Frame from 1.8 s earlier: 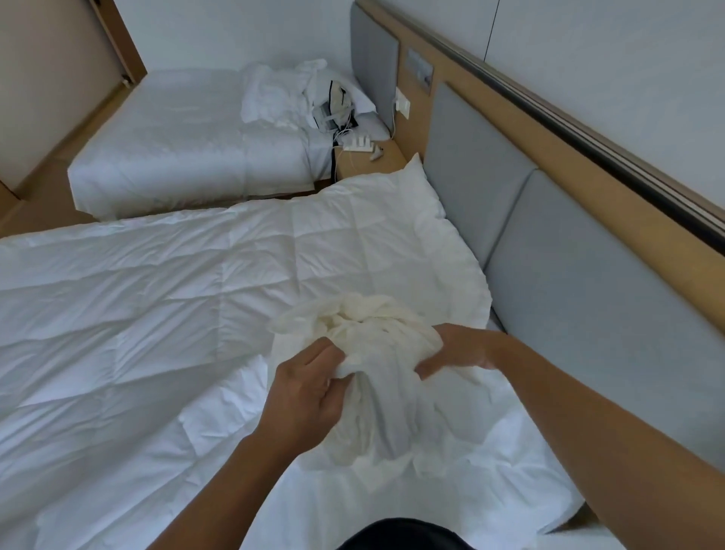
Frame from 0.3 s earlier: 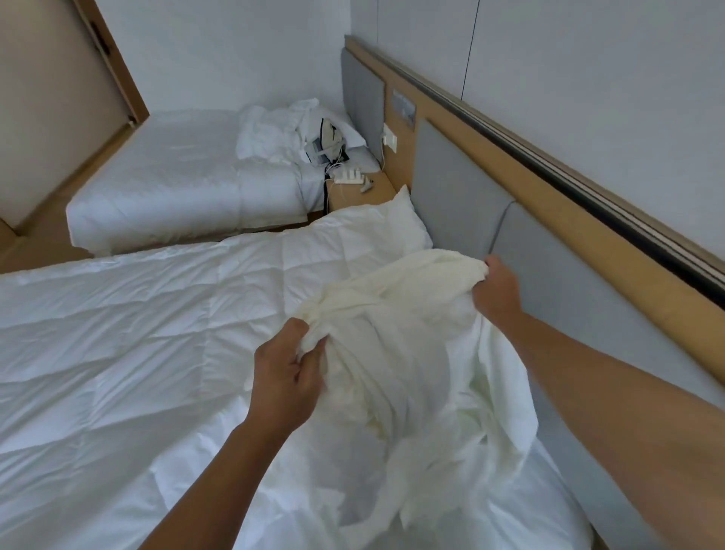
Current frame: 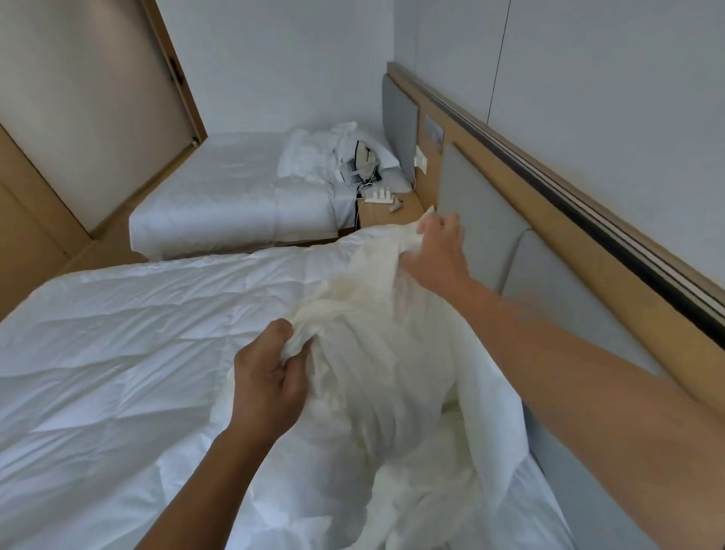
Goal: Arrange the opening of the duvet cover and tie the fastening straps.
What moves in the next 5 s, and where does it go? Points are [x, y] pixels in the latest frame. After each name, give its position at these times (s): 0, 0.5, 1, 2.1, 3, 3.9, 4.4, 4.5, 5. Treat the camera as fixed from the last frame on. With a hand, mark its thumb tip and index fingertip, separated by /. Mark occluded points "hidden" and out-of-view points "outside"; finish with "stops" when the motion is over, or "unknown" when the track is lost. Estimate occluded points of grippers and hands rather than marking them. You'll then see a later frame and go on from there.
white duvet cover: [391, 380] [396, 422] [402, 400] [369, 437] [341, 439] [353, 424] [349, 427] [348, 426] [362, 438]
left hand: [296, 340]/[291, 352] [300, 357]/[301, 367] [305, 340]/[304, 361] [333, 337]/[325, 342] [354, 402]/[344, 359] [319, 407]/[324, 398] [323, 399]/[336, 399] [329, 390]/[341, 387] [313, 415]/[304, 412]
right hand: [409, 252]/[422, 238] [396, 354]/[397, 357] [455, 283]/[463, 298] [344, 355]/[348, 349] [367, 385]/[368, 355] [394, 382]/[377, 362] [380, 374]/[371, 359] [385, 389]/[373, 375] [430, 398]/[416, 391]

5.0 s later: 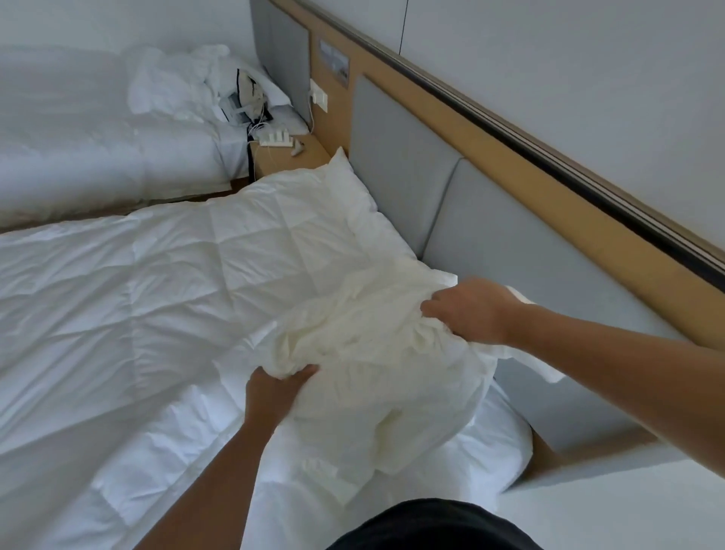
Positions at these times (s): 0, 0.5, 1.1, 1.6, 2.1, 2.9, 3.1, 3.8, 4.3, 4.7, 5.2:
white duvet cover: [379, 369] [348, 402] [398, 390] [423, 367] [419, 350] [419, 346] [423, 345] [407, 364] [371, 385] [364, 381] [392, 396]
left hand: [319, 363]/[299, 366] [162, 445]/[121, 449] [426, 423]/[388, 354] [389, 345]/[393, 332] [388, 376]/[370, 367] [359, 395]/[353, 377] [370, 387]/[357, 369] [369, 397]/[353, 372] [271, 382]/[258, 398] [266, 372]/[303, 367] [343, 459]/[357, 435]
right hand: [445, 312]/[426, 310] [509, 364]/[486, 356] [487, 343]/[463, 334] [476, 318]/[468, 294] [482, 296]/[474, 293] [486, 287]/[486, 284] [473, 298]/[480, 290] [419, 327]/[412, 320] [402, 358]/[394, 349] [417, 342]/[416, 343] [418, 320]/[417, 325]

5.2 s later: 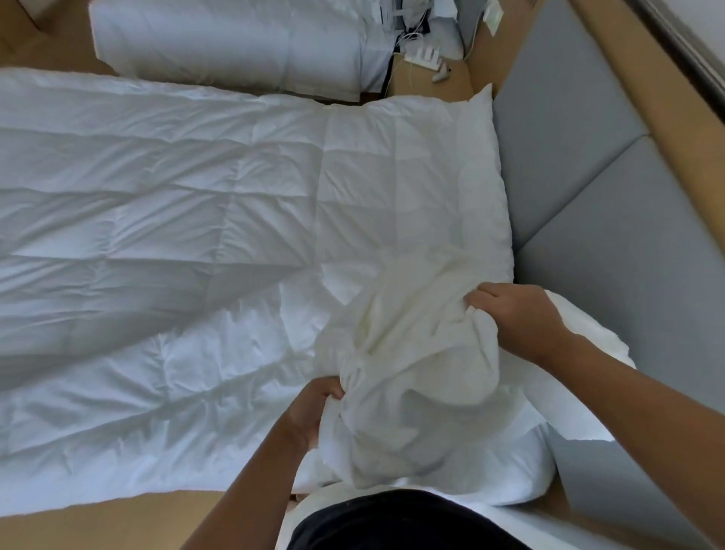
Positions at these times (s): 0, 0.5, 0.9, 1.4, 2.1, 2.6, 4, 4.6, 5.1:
white duvet cover: [419, 369] [394, 369] [383, 369] [401, 383] [408, 353] [411, 366] [420, 376] [419, 375] [424, 368]
left hand: [346, 399]/[369, 386] [206, 408]/[213, 392] [228, 414]/[247, 392] [330, 357]/[339, 363] [369, 200]/[377, 214] [446, 420]/[446, 358] [393, 336]/[403, 321] [373, 348]/[393, 329] [378, 352]/[387, 349]
right hand: [486, 307]/[481, 312] [509, 317]/[510, 316] [492, 343]/[501, 341] [485, 394]/[490, 389] [491, 447]/[483, 420] [446, 373]/[445, 365] [431, 351]/[424, 345] [442, 353]/[448, 335] [451, 340]/[451, 342]

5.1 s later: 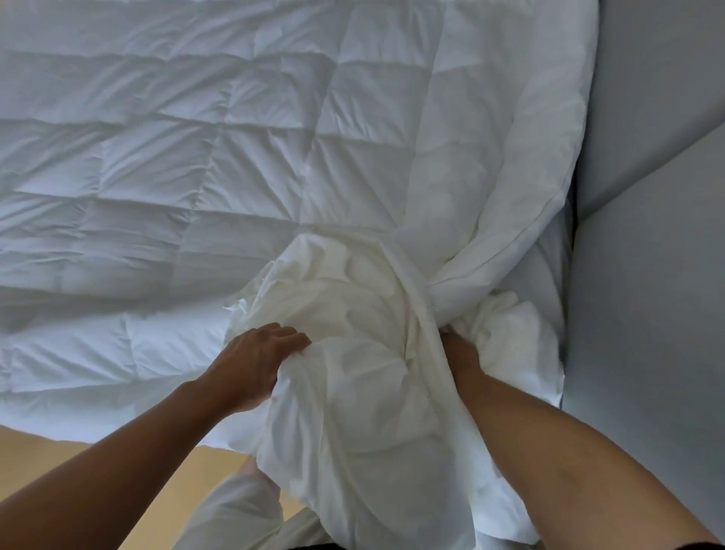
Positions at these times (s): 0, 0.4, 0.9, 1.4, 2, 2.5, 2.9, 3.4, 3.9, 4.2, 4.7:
white duvet cover: [374, 380] [395, 357] [366, 386] [367, 386] [352, 372] [363, 373] [375, 350] [380, 368] [370, 355] [378, 314] [369, 327]
left hand: [283, 364]/[307, 356] [278, 348]/[308, 323] [198, 366]/[246, 343] [207, 378]/[242, 365] [182, 348]/[214, 334] [180, 343]/[202, 331] [184, 343]/[204, 330] [191, 334]/[215, 318] [176, 345]/[206, 322] [165, 347]/[191, 324] [175, 343]/[208, 322]
right hand: [438, 339]/[442, 340] [515, 291]/[527, 293] [464, 328]/[467, 316] [495, 321]/[500, 333] [342, 360]/[366, 371] [488, 256]/[490, 269] [482, 324]/[523, 292] [454, 398]/[482, 417] [634, 275]/[639, 276] outside [495, 310]/[516, 316]

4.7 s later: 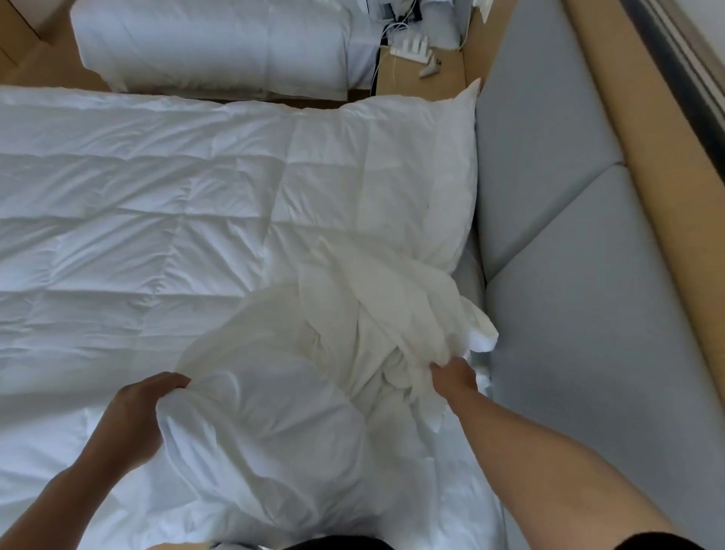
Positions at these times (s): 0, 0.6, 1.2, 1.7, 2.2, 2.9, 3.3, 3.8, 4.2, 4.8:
white duvet cover: [334, 391] [360, 382] [356, 396] [267, 453] [216, 483] [256, 465] [234, 458] [239, 449] [227, 450] [195, 443]
left hand: [165, 430]/[198, 406] [165, 425]/[203, 398] [205, 413]/[222, 395] [234, 481]/[214, 423] [184, 463]/[182, 440] [211, 454]/[187, 444] [117, 443]/[147, 439] [115, 465]/[116, 461] [48, 499]/[49, 485] outside
right hand: [432, 364]/[449, 367] [463, 207]/[496, 173] [218, 515]/[273, 389] [296, 408]/[290, 410] [209, 471]/[214, 412] [246, 456]/[224, 440] [245, 431]/[243, 422] [286, 434]/[267, 430] [308, 453]/[289, 453] [324, 467]/[304, 464]

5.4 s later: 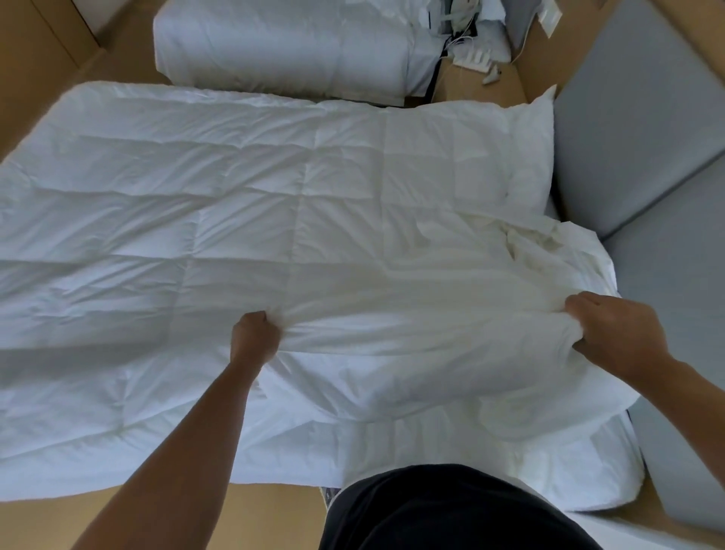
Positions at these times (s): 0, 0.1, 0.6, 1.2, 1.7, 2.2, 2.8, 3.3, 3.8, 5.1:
white duvet cover: [447, 335] [445, 340] [452, 341] [455, 331] [444, 336] [425, 340] [415, 347] [453, 349] [469, 362] [326, 366]
left hand: [265, 324]/[273, 337] [265, 331]/[271, 350] [329, 336]/[344, 357] [310, 300]/[330, 304] [174, 389]/[188, 397] [256, 366]/[272, 366] [170, 372]/[144, 383] [440, 373]/[435, 344] [374, 389]/[377, 362] [144, 370]/[158, 366]
right hand: [585, 347]/[586, 326] [581, 346]/[584, 326] [596, 365]/[583, 333] [586, 337]/[582, 316] [598, 301]/[592, 287] [587, 300]/[591, 289] [577, 316]/[563, 303] [569, 316]/[572, 314] [514, 354]/[515, 341] [363, 362]/[344, 347]

